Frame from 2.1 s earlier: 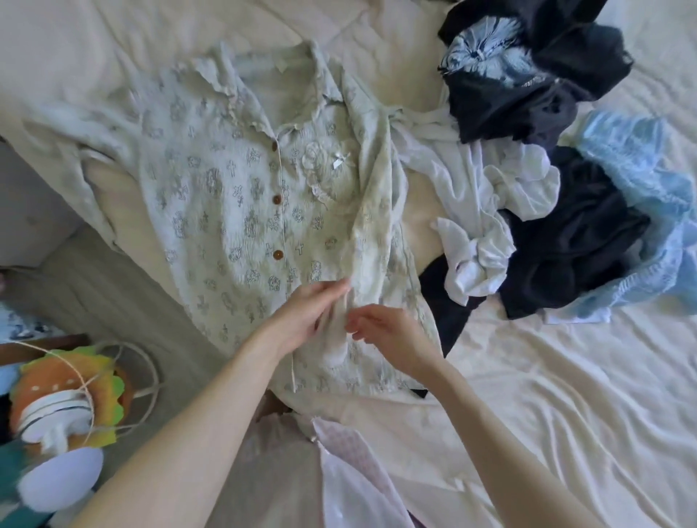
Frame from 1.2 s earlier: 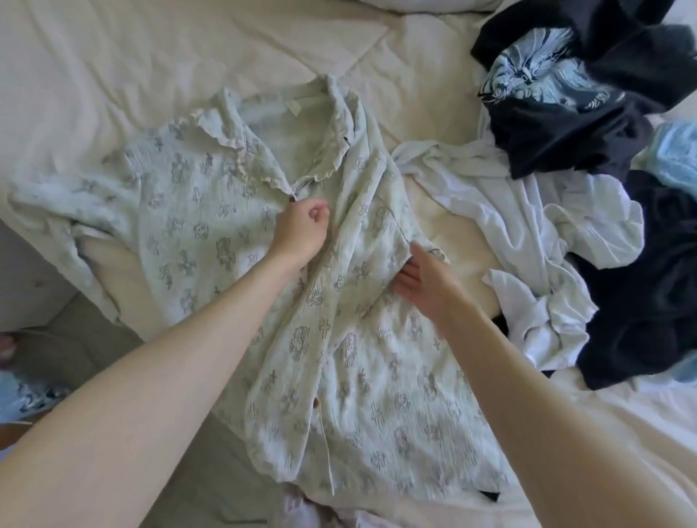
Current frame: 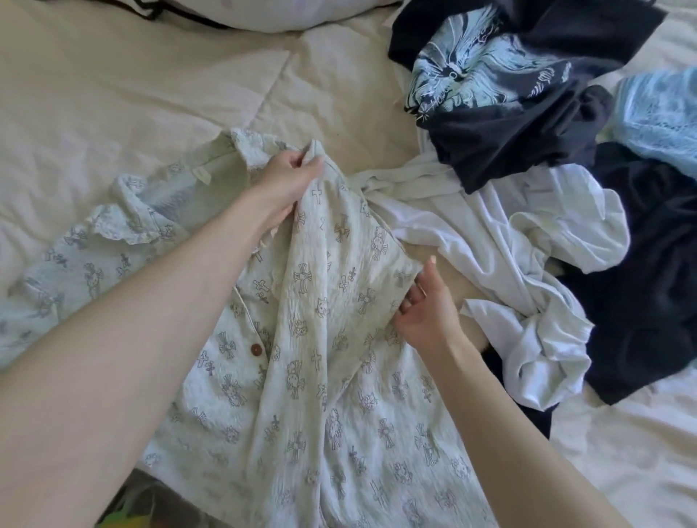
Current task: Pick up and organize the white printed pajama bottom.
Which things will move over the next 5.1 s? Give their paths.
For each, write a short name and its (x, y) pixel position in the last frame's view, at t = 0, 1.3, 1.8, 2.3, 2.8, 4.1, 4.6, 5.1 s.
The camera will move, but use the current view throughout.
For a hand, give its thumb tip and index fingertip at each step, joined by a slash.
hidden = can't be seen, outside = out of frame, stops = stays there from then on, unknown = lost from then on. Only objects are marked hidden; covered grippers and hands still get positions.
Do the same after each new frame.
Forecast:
pale printed button-up pajama top: (272, 348) (265, 346) (251, 355) (251, 355) (248, 356) (260, 386) (254, 387) (226, 391)
left hand: (325, 156)/(312, 159) (261, 395)/(266, 408) (290, 434)/(276, 425) (194, 414)/(205, 420) (215, 466)/(216, 459) (183, 508)/(187, 514) (174, 513)/(173, 490) outside
right hand: (422, 257)/(395, 261) (326, 395)/(316, 413) (286, 412)/(287, 430) (328, 401)/(306, 419) (302, 436)/(295, 446) outside (272, 510)/outside (93, 404)/(94, 348)

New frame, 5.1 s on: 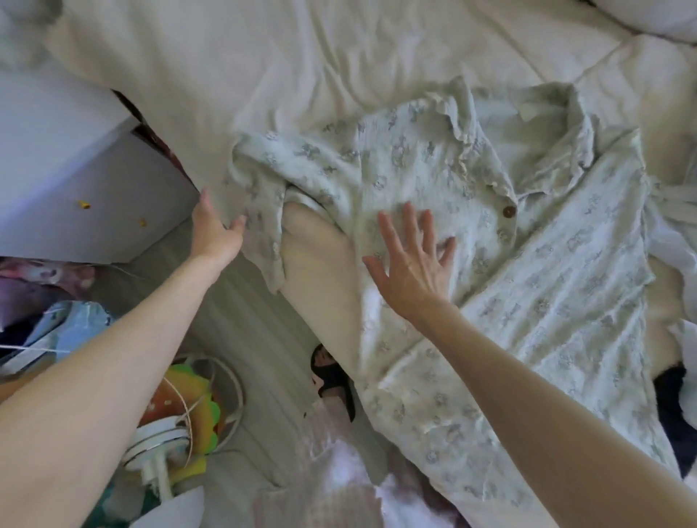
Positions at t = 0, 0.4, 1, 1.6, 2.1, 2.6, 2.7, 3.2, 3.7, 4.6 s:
pale printed button-up pajama top: (495, 294) (492, 285) (544, 304) (507, 298) (517, 298) (534, 306) (523, 304) (525, 313) (504, 288) (497, 284)
left hand: (239, 211)/(210, 183) (253, 220)/(241, 214) (513, 266)/(505, 292) (498, 340)/(472, 331) (551, 379)/(558, 343) (506, 359)/(524, 337) (513, 366)/(535, 338) (396, 313)/(397, 298) (385, 250)/(386, 254) (370, 235)/(368, 247)
right hand: (367, 253)/(386, 208) (361, 252)/(380, 209) (535, 291)/(501, 289) (580, 371)/(565, 366) (601, 367)/(569, 371) (684, 398)/(677, 394) (663, 399)/(650, 395) (584, 282)/(578, 269) (437, 124)/(450, 144) (406, 107)/(411, 122)

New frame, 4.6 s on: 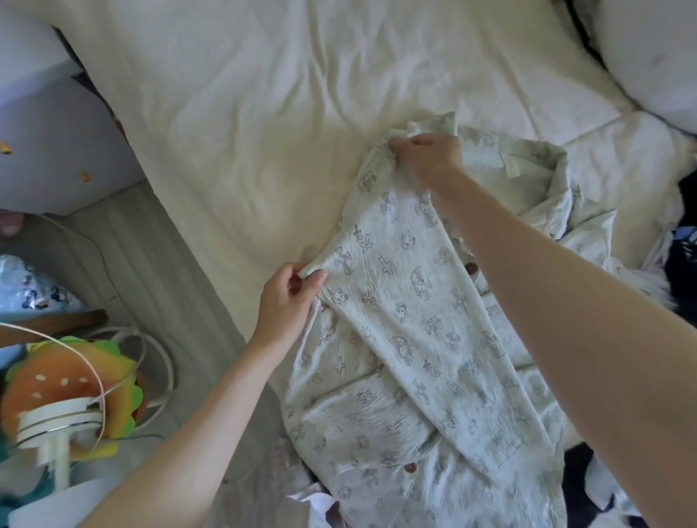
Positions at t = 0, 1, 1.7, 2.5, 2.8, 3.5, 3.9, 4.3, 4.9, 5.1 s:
pale printed button-up pajama top: (441, 348) (431, 343) (451, 389) (542, 473) (522, 341) (470, 245) (483, 246) (511, 243) (468, 246) (462, 250)
left hand: (322, 268)/(317, 281) (306, 449)/(302, 447) outside (343, 489)/(356, 495) (371, 206)/(375, 209) (449, 87)/(419, 55) (489, 115)/(446, 112) (492, 83)/(521, 86) (481, 169)/(489, 140) (466, 167)/(470, 131)
right hand: (390, 135)/(393, 151) (480, 485)/(489, 454) outside outside outside (617, 152)/(632, 143) (564, 153)/(585, 174) (614, 181)/(646, 175) (550, 152)/(571, 119) (549, 155)/(555, 156)

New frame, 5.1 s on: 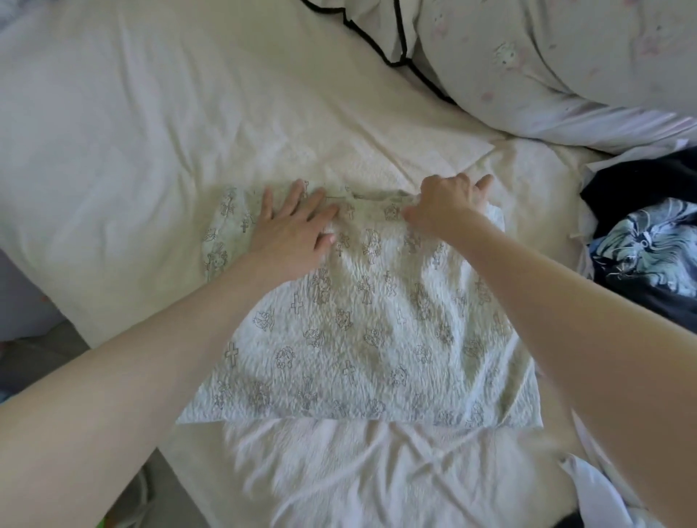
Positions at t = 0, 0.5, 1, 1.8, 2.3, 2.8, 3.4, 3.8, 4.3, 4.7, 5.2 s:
pale printed button-up pajama top: (359, 310) (368, 309) (359, 298) (365, 301) (466, 309) (465, 309) (458, 308) (459, 352) (455, 510) (451, 452) (430, 424)
left hand: (334, 230)/(336, 195) (335, 280)/(338, 240) (288, 324)/(286, 282) (213, 371)/(216, 374) (486, 343)/(481, 338) (376, 420)/(432, 379) (380, 403)/(440, 374) (367, 441)/(443, 421) outside (380, 395)/(371, 372) (376, 380)/(351, 367)
right hand: (416, 201)/(426, 200) (395, 194)/(396, 154) (375, 337)/(385, 295) (337, 393)/(346, 347) (540, 358)/(485, 350) (533, 394)/(530, 402) (511, 388)/(507, 388) (514, 454)/(509, 453) outside (553, 415)/(527, 409) (439, 423)/(454, 375)

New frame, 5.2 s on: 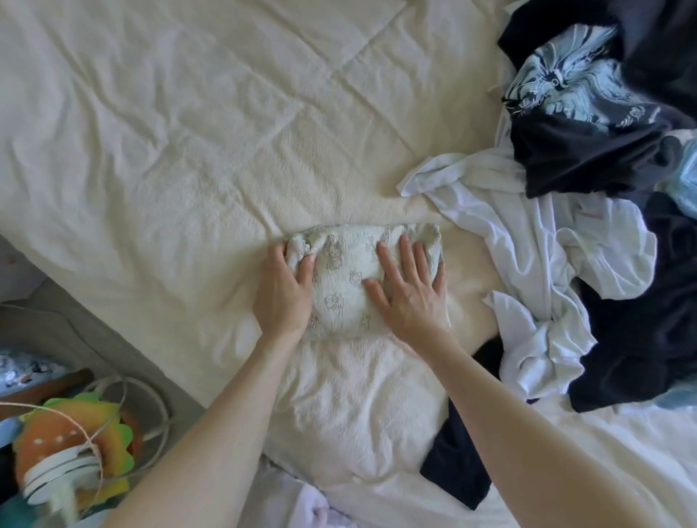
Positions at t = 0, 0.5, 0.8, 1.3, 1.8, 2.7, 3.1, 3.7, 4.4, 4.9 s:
pale printed button-up pajama top: (363, 281) (367, 279) (366, 279) (371, 348) outside outside outside outside outside outside
left hand: (307, 249)/(287, 246) (312, 262)/(302, 263) (307, 254)/(296, 250) (297, 312)/(291, 293) outside outside outside outside outside outside
right hand: (369, 278)/(383, 239) (424, 260)/(441, 268) (426, 265)/(427, 270) (459, 358)/(452, 351) outside outside outside outside outside outside

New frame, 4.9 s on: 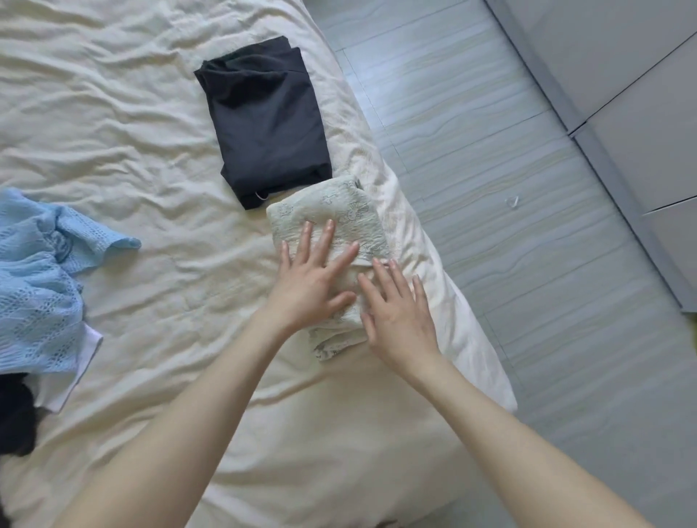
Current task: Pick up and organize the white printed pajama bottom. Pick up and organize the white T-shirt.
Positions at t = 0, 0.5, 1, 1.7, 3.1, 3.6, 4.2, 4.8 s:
pale printed button-up pajama top: (330, 250) (336, 235) (336, 235) (336, 235) (336, 235) (336, 235) (336, 235) hidden
left hand: (353, 291)/(356, 239) (358, 356)/(345, 297) outside unknown
right hand: (366, 304)/(361, 268) (391, 357)/(388, 298) outside unknown

